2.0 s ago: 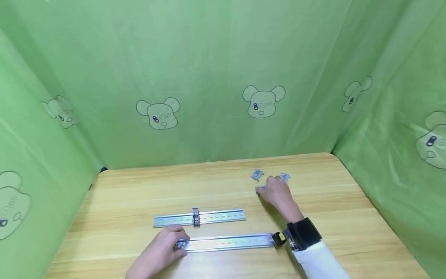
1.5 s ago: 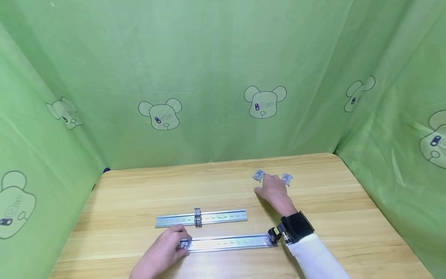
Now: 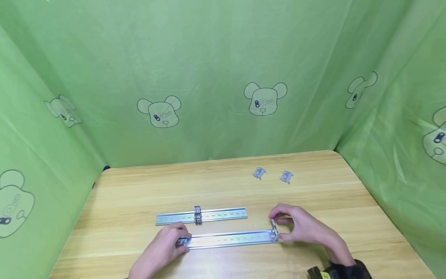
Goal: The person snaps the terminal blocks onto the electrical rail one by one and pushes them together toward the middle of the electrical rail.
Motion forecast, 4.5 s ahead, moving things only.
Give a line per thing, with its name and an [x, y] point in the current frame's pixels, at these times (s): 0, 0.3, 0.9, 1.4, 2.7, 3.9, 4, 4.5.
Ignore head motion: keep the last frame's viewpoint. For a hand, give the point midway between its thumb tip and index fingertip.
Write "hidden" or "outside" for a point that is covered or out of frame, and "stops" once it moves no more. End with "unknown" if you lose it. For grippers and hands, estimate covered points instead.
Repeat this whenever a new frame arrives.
gray terminal block: [274, 229] [278, 232] [276, 232] [265, 234] [225, 237] [216, 239] stops
right hand: [284, 226] [288, 230] [286, 232] [275, 233] [235, 235] [241, 207] [248, 195] [264, 171]

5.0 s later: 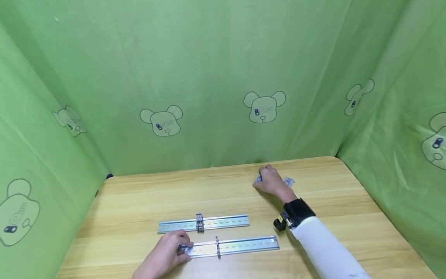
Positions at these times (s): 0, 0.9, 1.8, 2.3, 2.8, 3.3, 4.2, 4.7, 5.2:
gray terminal block: [259, 180] [263, 187] [275, 234] [280, 239] [275, 240] [264, 241] [238, 244] [226, 246] [223, 246]
right hand: [267, 177] [269, 186] [286, 231] [290, 238] [285, 239] [274, 240] [248, 243] [235, 244] [232, 244]

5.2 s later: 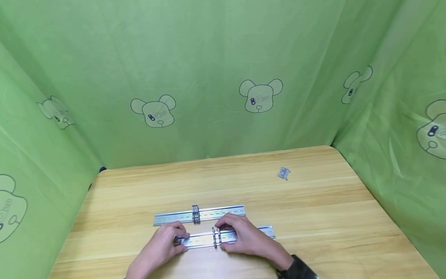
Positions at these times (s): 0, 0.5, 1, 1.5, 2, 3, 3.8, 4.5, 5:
gray terminal block: [284, 174] [284, 174] [284, 174] [282, 173] [280, 174] [274, 224] [274, 229] stops
right hand: [229, 235] [246, 208] [284, 171] [289, 172] [286, 174] [282, 220] [284, 231] [284, 228] [282, 228]

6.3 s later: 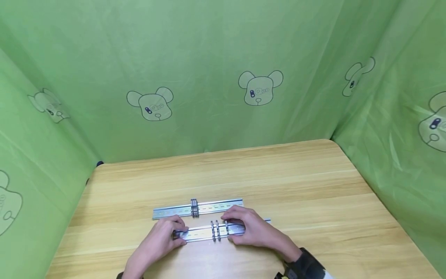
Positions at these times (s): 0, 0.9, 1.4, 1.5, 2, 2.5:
silver metal DIN rail: [223, 231] [223, 231] [224, 231] [223, 231] [220, 232] [204, 236]
gray terminal block: [213, 231] [212, 231] [215, 231] [216, 230] [215, 232] [198, 236]
gray terminal block: [218, 230] [214, 231] [217, 231] [218, 230] [217, 232] [200, 236]
gray terminal block: [227, 229] [216, 231] [219, 230] [220, 230] [220, 232] [203, 236]
left hand: [199, 235] [199, 234] [199, 235] [199, 235] [197, 237] [180, 239]
right hand: [236, 227] [224, 228] [224, 230] [225, 229] [235, 226] [253, 229]

